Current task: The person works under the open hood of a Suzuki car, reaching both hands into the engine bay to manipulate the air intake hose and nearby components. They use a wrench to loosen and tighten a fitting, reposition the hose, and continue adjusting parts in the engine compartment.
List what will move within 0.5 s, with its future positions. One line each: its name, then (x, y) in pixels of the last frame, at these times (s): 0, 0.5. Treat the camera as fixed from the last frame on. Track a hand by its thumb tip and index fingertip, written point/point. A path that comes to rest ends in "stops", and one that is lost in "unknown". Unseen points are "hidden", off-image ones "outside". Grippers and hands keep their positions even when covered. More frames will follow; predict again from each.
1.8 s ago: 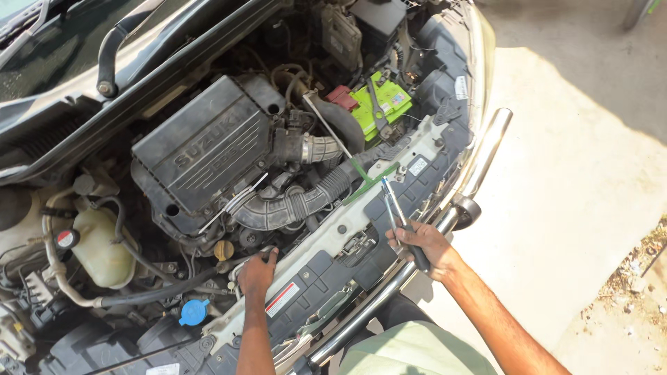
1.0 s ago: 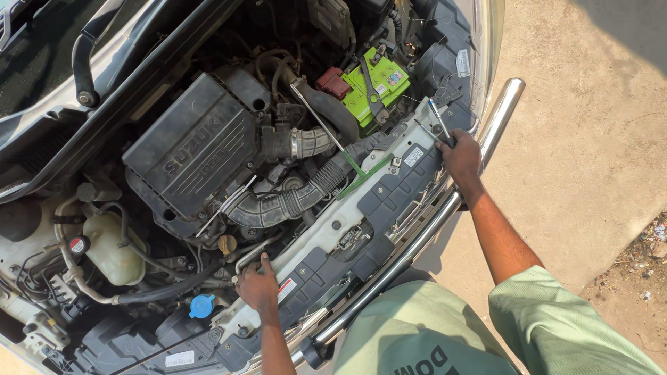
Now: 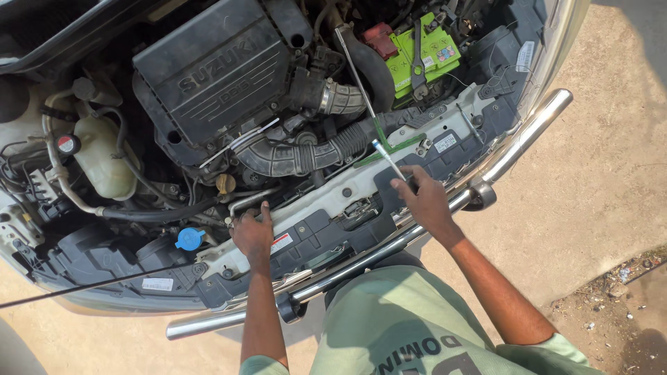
black-handled socket driver: (396, 169) (273, 183)
left hand: (265, 203)/(254, 211) (273, 198)/(272, 204)
right hand: (395, 183)/(401, 175) (274, 191)/(275, 178)

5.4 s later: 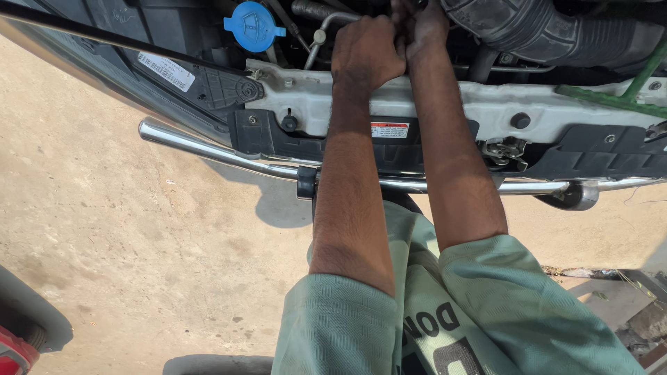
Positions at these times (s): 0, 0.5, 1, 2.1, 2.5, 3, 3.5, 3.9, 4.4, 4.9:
left hand: (397, 41)/(385, 42) (401, 33)/(381, 43) (401, 32)/(380, 41) (399, 35)/(377, 44) (396, 36)/(376, 46) (395, 27)/(376, 36) (395, 17)/(376, 23) stops

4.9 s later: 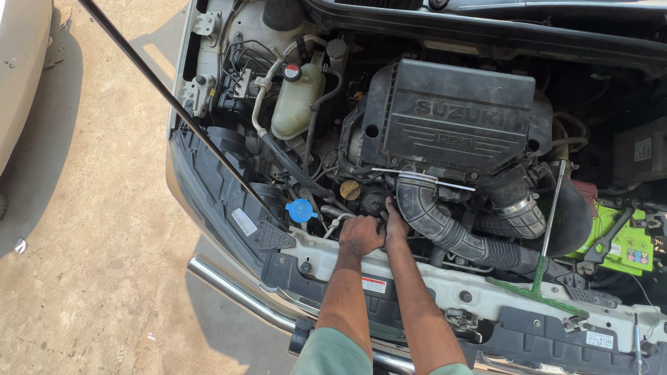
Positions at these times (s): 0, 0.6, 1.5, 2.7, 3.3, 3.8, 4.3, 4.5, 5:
left hand: (382, 228)/(375, 229) (382, 228)/(372, 231) (381, 228)/(373, 229) (382, 227)/(373, 230) (380, 223)/(371, 225) (402, 186)/(387, 173) (396, 186)/(388, 185) stops

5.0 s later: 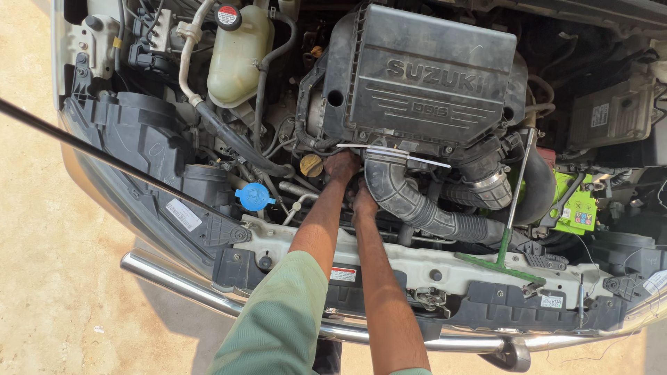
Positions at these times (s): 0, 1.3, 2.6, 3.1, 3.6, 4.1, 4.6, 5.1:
black-handled socket driver: hidden hidden (422, 341) (480, 341) (504, 329) (539, 260) (540, 267) (557, 275)
slim silver metal tool with blue band: (580, 300) (580, 300) (383, 248) (456, 306) (489, 324) (549, 260) (555, 268) (561, 279)
left hand: (365, 154)/(353, 154) (347, 140)/(334, 151) (369, 258)/(368, 260) (437, 315)/(432, 313) (462, 331)/(458, 324) (408, 317)/(404, 313) (406, 304)/(399, 302) (398, 310)/(391, 308)
right hand: (362, 169)/(356, 171) (359, 186)/(365, 190) (421, 358)/(411, 364) (462, 338)/(458, 335) (481, 330)/(471, 326) (529, 270)/(530, 274) (533, 277)/(543, 278) (546, 285)/(549, 289)

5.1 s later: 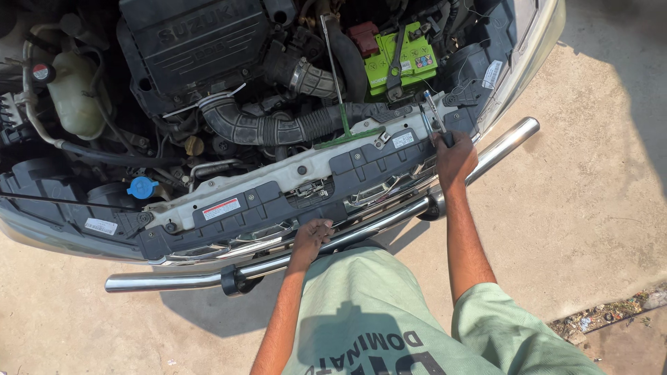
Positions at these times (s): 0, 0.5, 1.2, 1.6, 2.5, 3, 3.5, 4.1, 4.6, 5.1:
black-handled socket driver: (440, 123) (377, 176) (326, 151) (313, 107) hidden hidden hidden hidden hidden hidden
left hand: (331, 222)/(332, 224) (318, 215)/(322, 218) (260, 205)/(262, 204) (308, 156)/(291, 136) (312, 166)/(284, 141) (311, 167)/(283, 142) (313, 169)/(286, 144) (315, 169)/(289, 145) stops
right hand: (436, 137)/(443, 138) (373, 187)/(378, 186) (329, 167)/(335, 148) (308, 108)/(315, 94) (296, 120)/(300, 106) (295, 120)/(300, 114) (297, 109)/(299, 110) (293, 110)/(299, 107) (283, 103)/(294, 114) (281, 103)/(292, 109)

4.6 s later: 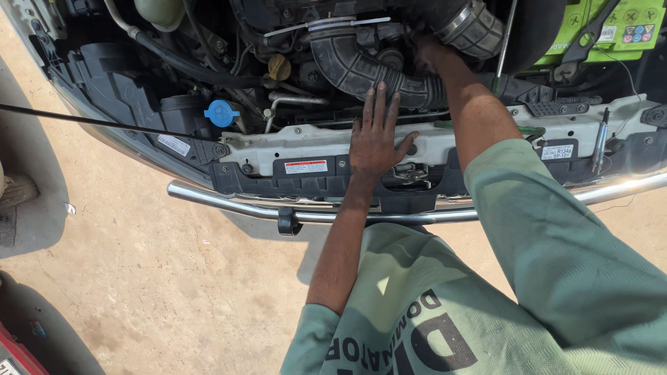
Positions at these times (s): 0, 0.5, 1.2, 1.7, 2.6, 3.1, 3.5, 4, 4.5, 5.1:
right hand: (400, 26)/(405, 43) (398, 26)/(406, 37) (397, 25)/(420, 28) (399, 19)/(394, 44) (399, 16)/(394, 39) (401, 23)/(421, 31) (400, 13)/(391, 40) (408, 30)/(424, 21) (404, 23)/(398, 43) (408, 28)/(430, 30)

